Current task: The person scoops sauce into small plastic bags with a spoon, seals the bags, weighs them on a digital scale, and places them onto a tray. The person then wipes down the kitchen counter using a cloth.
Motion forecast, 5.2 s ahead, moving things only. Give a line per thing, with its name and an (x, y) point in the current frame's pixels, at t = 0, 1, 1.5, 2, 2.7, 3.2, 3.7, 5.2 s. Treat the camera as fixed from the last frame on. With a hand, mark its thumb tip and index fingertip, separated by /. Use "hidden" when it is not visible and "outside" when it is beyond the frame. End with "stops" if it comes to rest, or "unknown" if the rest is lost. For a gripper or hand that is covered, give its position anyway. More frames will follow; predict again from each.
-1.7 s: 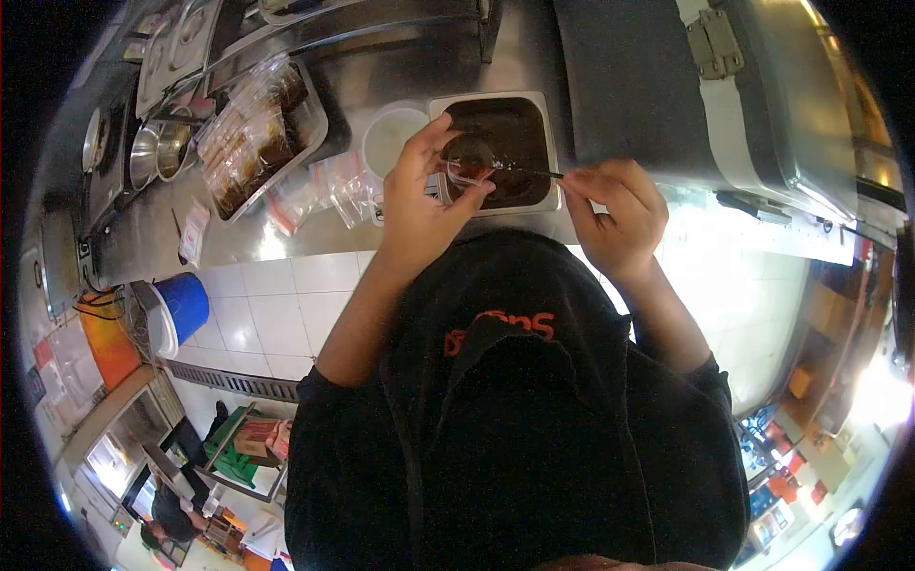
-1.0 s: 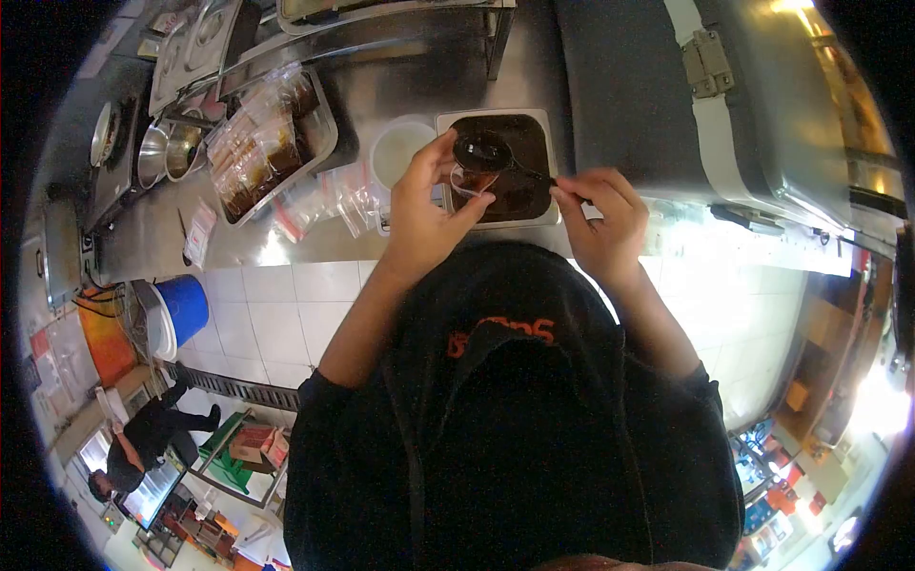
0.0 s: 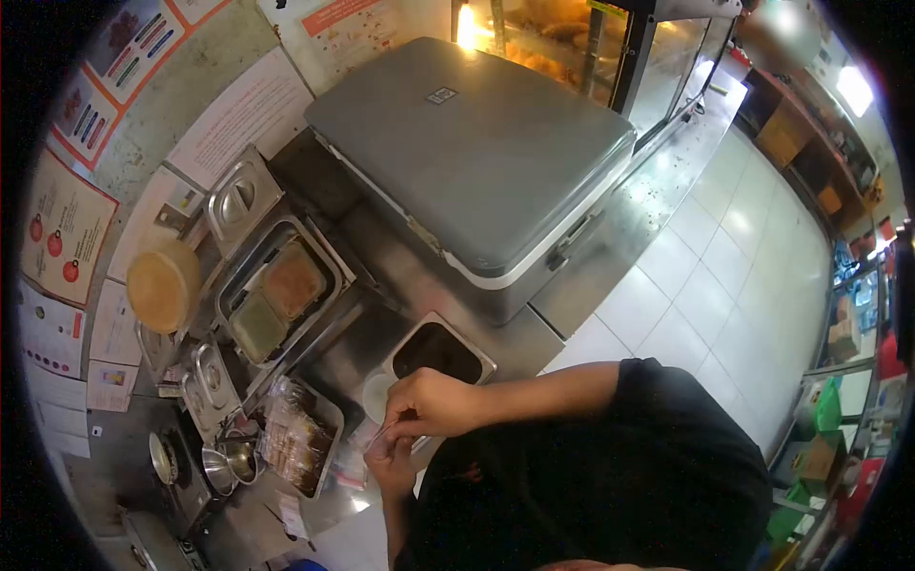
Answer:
small clear zip bag: (383, 437) (335, 472) (283, 412) (299, 397) (298, 397) (298, 397) (298, 397) hidden
small clear zip bag: hidden hidden hidden hidden hidden (340, 447) (327, 467) (419, 433)
left hand: (405, 434)/(402, 419) (326, 479)/(326, 480) (318, 461)/(311, 447) (325, 466)/(319, 454) (366, 454)/(366, 446) (342, 458)/(334, 448) (329, 473)/(326, 467) (406, 456)/(381, 401)
right hand: (397, 437)/(396, 426) (324, 476)/(321, 471) (286, 417)/(286, 412) (287, 395)/(285, 388) (344, 408)/(334, 398) (352, 440)/(351, 434) (336, 473)/(340, 469) (435, 428)/(435, 426)

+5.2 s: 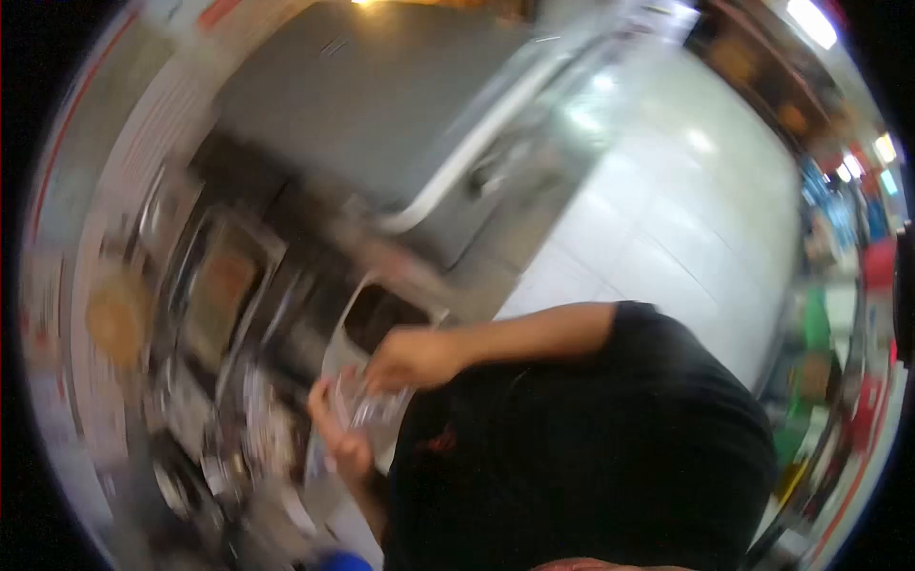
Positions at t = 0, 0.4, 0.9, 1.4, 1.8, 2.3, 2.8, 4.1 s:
small black ladle spoon: hidden hidden (434, 331) (429, 294) (428, 313) (439, 318) (452, 305) (405, 315)
small clear zip bag: (363, 401) (365, 394) (374, 415) (357, 414) (361, 407) (358, 405) (359, 391) (365, 366)
left hand: (351, 429)/(323, 374) (390, 396)/(348, 379) (381, 417)/(371, 422) (381, 412)/(340, 407) (383, 409)/(338, 399) (378, 405)/(334, 397) (380, 392)/(337, 386) (377, 360)/(338, 352)
right hand: (377, 393)/(380, 390) (382, 376)/(354, 377) (385, 348)/(384, 337) (405, 307)/(397, 309) (408, 324)/(407, 323) (417, 321)/(413, 319) (437, 309)/(433, 307) (397, 322)/(388, 324)

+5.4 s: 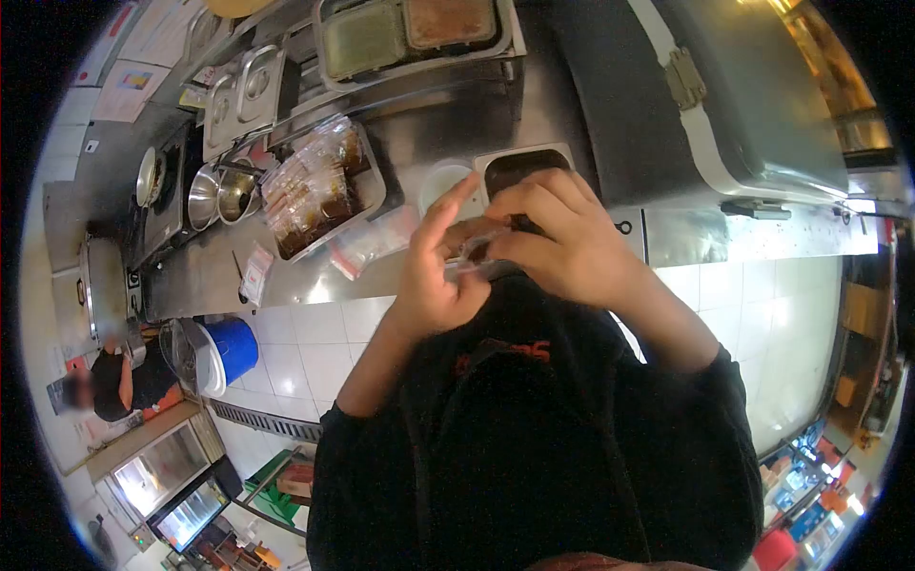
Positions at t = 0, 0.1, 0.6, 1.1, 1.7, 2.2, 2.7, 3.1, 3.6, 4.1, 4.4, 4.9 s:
small clear zip bag: (478, 251) (470, 254) (425, 233) (281, 216) (218, 201) (285, 223) (334, 240) (643, 399) (824, 465) (856, 303) (874, 267) (871, 256)
left hand: (469, 261)/(447, 197) (434, 268)/(366, 216) (160, 414)/(118, 350) (299, 253)/(300, 177) (213, 214)/(222, 193) (280, 222)/(281, 224) (326, 238)/(323, 238) (625, 388)/(611, 379) (836, 455)/(831, 450) (858, 296)/(857, 295) (874, 261)/(875, 262) (872, 255)/(872, 255)
right hand: (520, 256)/(504, 248) (514, 266)/(498, 249) (459, 231)/(444, 220) (306, 218)/(288, 181) (231, 194)/(220, 164) (283, 229)/(275, 184) (333, 241)/(335, 239) (703, 405)/(700, 406) (770, 476)/(769, 475) (827, 377)/(826, 377) (845, 323)/(844, 322) (858, 233)/(859, 224)

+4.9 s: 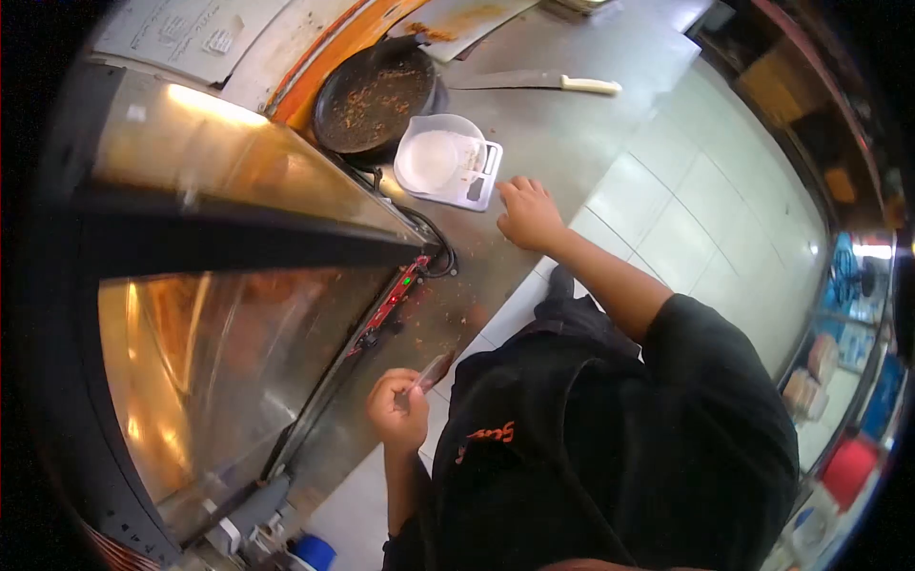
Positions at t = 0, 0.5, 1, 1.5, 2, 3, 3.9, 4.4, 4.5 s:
small clear zip bag: (435, 370) (475, 310) (492, 298) (489, 240) (479, 214) (454, 175) (484, 179) (499, 181) (499, 181)
left hand: (417, 385)/(413, 388) (454, 324)/(450, 325) (483, 312)/(478, 314) (481, 252)/(476, 258) (469, 225)/(459, 230) (436, 185)/(432, 185) (442, 177)/(411, 173) (506, 196)/(456, 171) (509, 205)/(472, 171)
right hand: (507, 212)/(499, 183) (500, 186)/(483, 168) (487, 196)/(482, 141) (527, 212)/(527, 146) (542, 208)/(534, 169) (538, 210)/(521, 165) (537, 190)/(542, 154) stops

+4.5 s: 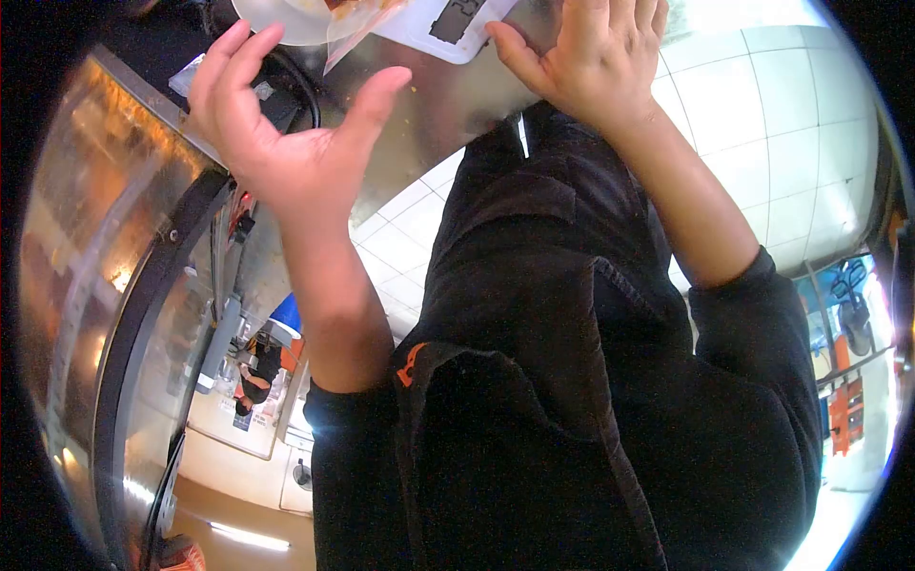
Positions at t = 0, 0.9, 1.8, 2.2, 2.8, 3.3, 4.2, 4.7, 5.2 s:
small clear zip bag: (360, 20) (288, 460) (301, 392) (238, 377) (219, 336) (211, 321) stops
left hand: (397, 70)/(269, 23) (276, 469)/(274, 456) (305, 395)/(296, 393) (282, 372)/(279, 359) (234, 340)/(232, 340) (219, 327)/(216, 328) (243, 332)/(235, 329) (224, 355)/(220, 357) (220, 362)/(216, 358)
right hand: (511, 15)/outside (327, 475)/(266, 432) (301, 391)/(300, 386) (236, 377)/(235, 376) (214, 336)/(214, 334) (207, 321)/(206, 319) (220, 348)/(215, 346) (219, 364)/(219, 358) (219, 363)/(219, 361)

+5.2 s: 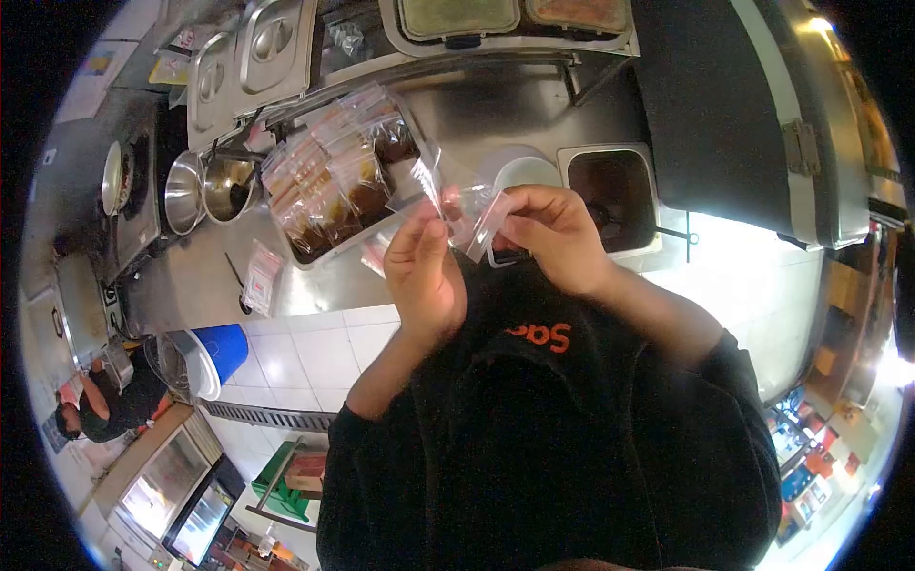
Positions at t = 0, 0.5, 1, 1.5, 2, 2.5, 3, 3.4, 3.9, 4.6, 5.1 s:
small black ladle spoon: (656, 230) (656, 230) (656, 230) (656, 230) (656, 230) (656, 230) (656, 230) (656, 230) (636, 223) (624, 232) (638, 235)
small clear zip bag: (463, 211) (492, 257) (505, 278) (592, 325) (701, 364) (713, 367) (712, 357) (690, 343) (606, 294) (571, 261) (566, 252)
left hand: (432, 231)/(432, 196) (491, 266)/(475, 246) (498, 303)/(489, 301) (552, 333)/(546, 335) (686, 434)/(695, 314) (714, 417)/(735, 333) (718, 368)/(727, 346) (680, 353)/(670, 346) (618, 306)/(600, 278) (577, 271)/(565, 229) (580, 266)/(551, 229)
right hand: (494, 223)/(486, 215) (496, 270)/(511, 261) (505, 301)/(513, 298) (616, 311)/(646, 255) (704, 344)/(693, 352) (708, 346)/(701, 356) (720, 348)/(731, 348) (707, 329)/(709, 326) (669, 233)/(662, 227) (650, 232)/(646, 229) (660, 244)/(658, 237)

